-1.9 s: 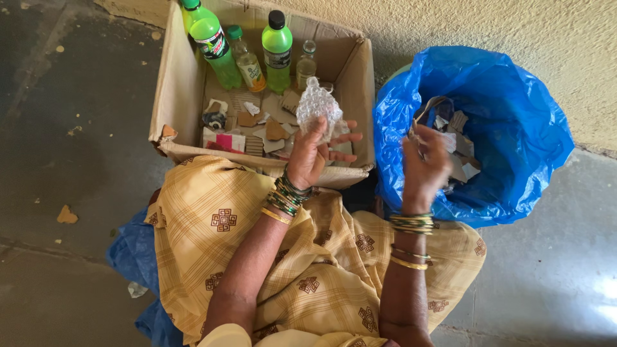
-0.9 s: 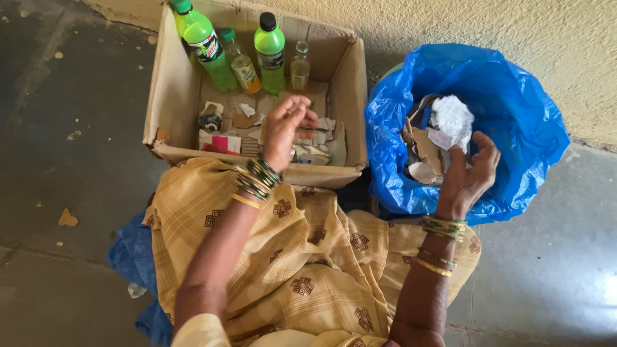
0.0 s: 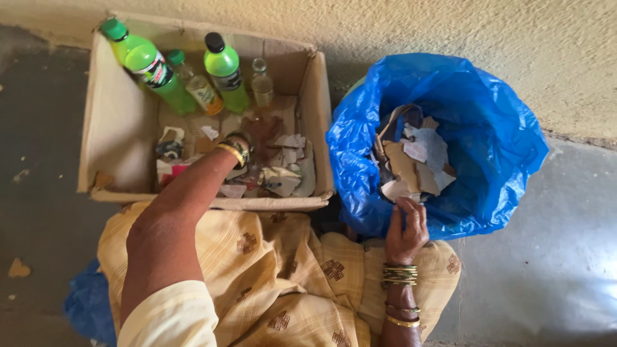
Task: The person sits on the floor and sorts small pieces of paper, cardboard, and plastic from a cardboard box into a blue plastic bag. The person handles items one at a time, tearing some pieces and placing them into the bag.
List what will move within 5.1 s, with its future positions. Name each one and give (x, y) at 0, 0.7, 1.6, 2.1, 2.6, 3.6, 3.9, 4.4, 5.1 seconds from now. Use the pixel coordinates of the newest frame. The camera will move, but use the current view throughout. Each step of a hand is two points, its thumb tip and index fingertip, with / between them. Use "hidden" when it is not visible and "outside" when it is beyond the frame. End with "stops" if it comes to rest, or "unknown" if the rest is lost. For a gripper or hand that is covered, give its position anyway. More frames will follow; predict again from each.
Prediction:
white paper with blue dot: hidden hidden hidden hidden (238, 117) (230, 118) (235, 119) (245, 127) (372, 124)
clear plastic wrapper: (281, 180) (281, 180) (298, 189) (299, 146) (273, 156) (271, 156) (273, 162) (277, 174) (273, 158)
left hand: (271, 159)/(282, 120) (273, 155)/(268, 141) (282, 196)/(309, 180) (293, 145)/(304, 136) (260, 131)/(253, 109) (255, 128)/(245, 112) (258, 131)/(249, 110) (276, 136)/(270, 109) (275, 144)/(265, 114)
right hand: (398, 207)/(400, 201) (397, 207)/(399, 203) (396, 207)/(398, 202) (395, 209)/(396, 204) (381, 215)/(388, 207) (289, 178)/(294, 159) (296, 177)/(297, 161) (253, 134)/(257, 127) (388, 140)/(392, 137)

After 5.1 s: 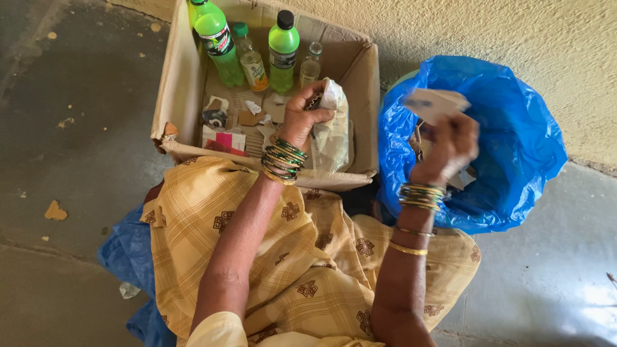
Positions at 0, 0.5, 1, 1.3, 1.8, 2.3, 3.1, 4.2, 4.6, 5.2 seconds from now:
white paper with blue dot: (436, 103) (433, 184) (433, 184) (433, 184) (433, 184) hidden hidden hidden hidden hidden
clear plastic wrapper: (332, 127) (332, 116) (349, 116) (356, 123) (467, 153) (451, 178) stops
torn brown cardboard piece: (314, 100) (313, 99) (321, 100) (320, 100) (323, 97) (355, 123) hidden hidden hidden hidden
handful of paper and cardboard scraps: hidden hidden hidden hidden hidden hidden hidden (304, 152) (338, 158) (329, 153)
left hand: (332, 116)/(328, 86) (332, 113)/(325, 83) (334, 111)/(326, 85) (323, 107)/(322, 83) (322, 104)/(314, 73) (350, 128)/(350, 121) (246, 103)/(235, 93) (309, 164)/(298, 133) (341, 182)/(342, 155) (335, 152)/(339, 147)
right hand: (441, 122)/(446, 119) (320, 151)/(346, 114) (359, 132)/(362, 109) (374, 130)/(368, 114) (470, 156)/(481, 152) (384, 140)/(403, 117) (367, 168)/(370, 158) (356, 168)/(355, 159) stops

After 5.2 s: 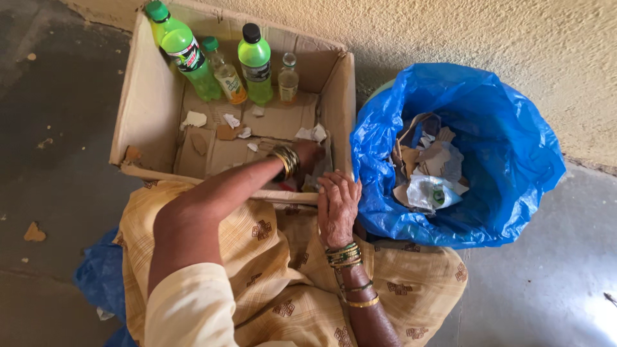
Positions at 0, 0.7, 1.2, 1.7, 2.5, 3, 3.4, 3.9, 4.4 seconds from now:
red patterned piece: hidden (300, 179) (311, 178) (376, 163) (386, 183) stops
pink and white ACTIV card: hidden (300, 162) (302, 156) (299, 153) (303, 159) (376, 168) (409, 206) stops
handful of paper and cardboard scraps: (313, 164) (283, 118) (277, 117) (273, 114) (275, 118) (274, 119) (279, 120) (283, 121) (284, 122)
small red scrap: hidden (309, 136) (307, 132) (301, 126) (307, 127) (304, 130) (308, 136) (311, 141) (312, 143)
left hand: (319, 163)/(323, 157) (289, 133)/(287, 99) (287, 133)/(278, 99) (284, 130)/(272, 96) (288, 132)/(274, 98) (287, 132)/(273, 99) (288, 134)/(280, 101) (293, 135)/(286, 105) (293, 134)/(288, 104)
right hand: (323, 189)/(321, 180) (334, 185)/(333, 174) (329, 171)/(330, 165) (396, 180)/(402, 177) (332, 162)/(336, 156) (412, 177)/(417, 173) (421, 183)/(442, 172) (310, 168)/(311, 142) (314, 158)/(324, 146)

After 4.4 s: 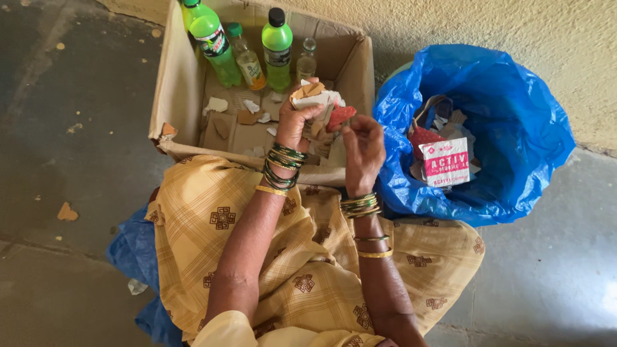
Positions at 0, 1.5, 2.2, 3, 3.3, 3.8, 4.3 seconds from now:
handful of paper and cardboard scraps: (313, 98) (320, 100) (328, 102) (328, 112) (329, 113) (328, 113) (326, 119)
small red scrap: (340, 117) (335, 128) hidden hidden (343, 126) (343, 128) (344, 133)
left hand: (321, 110)/(317, 82) (295, 86)/(324, 88) (307, 86)/(332, 93) (317, 92)/(339, 100) (312, 90)/(337, 94) (321, 103)/(334, 94) (317, 97)/(335, 95)
right hand: (344, 129)/(353, 119) (319, 126)/(328, 104) (327, 122)/(333, 114) (342, 114)/(345, 112) (383, 109)/(380, 108) (390, 130)/(408, 117) (365, 120)/(361, 103)

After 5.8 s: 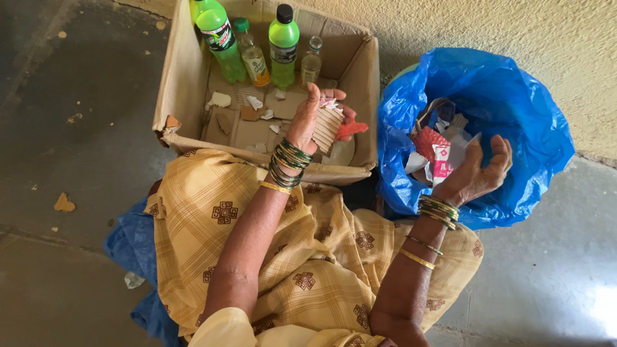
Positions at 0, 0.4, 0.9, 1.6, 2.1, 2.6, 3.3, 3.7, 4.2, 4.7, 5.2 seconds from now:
small red scrap: (352, 129) (348, 129) (360, 126) (456, 157) (456, 157) hidden hidden hidden hidden hidden hidden
corrugated cardboard square: (326, 129) (328, 129) (328, 128) (332, 126) (375, 117) hidden hidden hidden hidden hidden hidden
left hand: (308, 83)/(342, 95) (308, 84)/(340, 96) (317, 86)/(339, 98) (314, 85)/(339, 95) (311, 84)/(340, 97) (307, 83)/(342, 92) (311, 86)/(343, 96) (313, 86)/(348, 100) (320, 89)/(346, 113) (311, 88)/(346, 103) (312, 89)/(344, 104)
right hand: (476, 141)/(492, 133) (349, 142)/(349, 122) (373, 134)/(373, 129) (335, 155)/(343, 123) (393, 129)/(394, 122) (439, 144)/(449, 131) (347, 127)/(351, 119) (463, 149)/(482, 144) (338, 118)/(346, 103) (460, 134)/(464, 131) (344, 138)/(366, 114)

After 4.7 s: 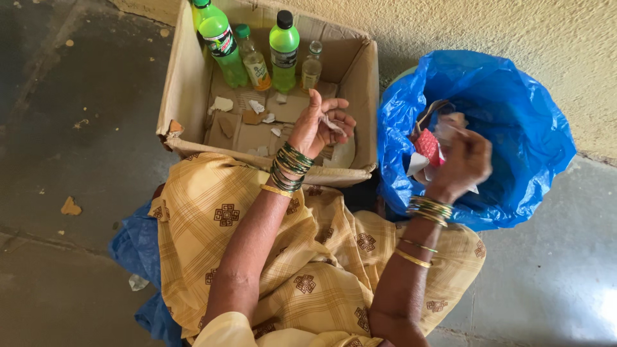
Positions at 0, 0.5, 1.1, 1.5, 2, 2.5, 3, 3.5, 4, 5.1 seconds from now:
translucent whitish sheet: (343, 154) (343, 154) (343, 154) (343, 154) (343, 154) (337, 145) (305, 141) (315, 141) (324, 137) hidden
bunch of cardboard scraps: hidden hidden hidden hidden hidden hidden hidden (291, 163) (311, 87) (341, 116)
left hand: (310, 91)/(345, 105) (311, 92)/(343, 106) (313, 89)/(327, 99) (322, 128)/(320, 101) (342, 150)/(345, 125) (299, 181)/(316, 164) (304, 181)/(300, 172) (290, 176)/(297, 167) (313, 91)/(318, 82) (342, 119)/(342, 108)
right hand: (459, 133)/(463, 130) (343, 140)/(364, 116) (490, 153)/(523, 146) (416, 185)/(426, 177) (407, 188)/(413, 179) (407, 186)/(412, 177) (407, 187)/(412, 177) (407, 186)/(412, 176) (407, 187)/(413, 177) (399, 128)/(397, 129)

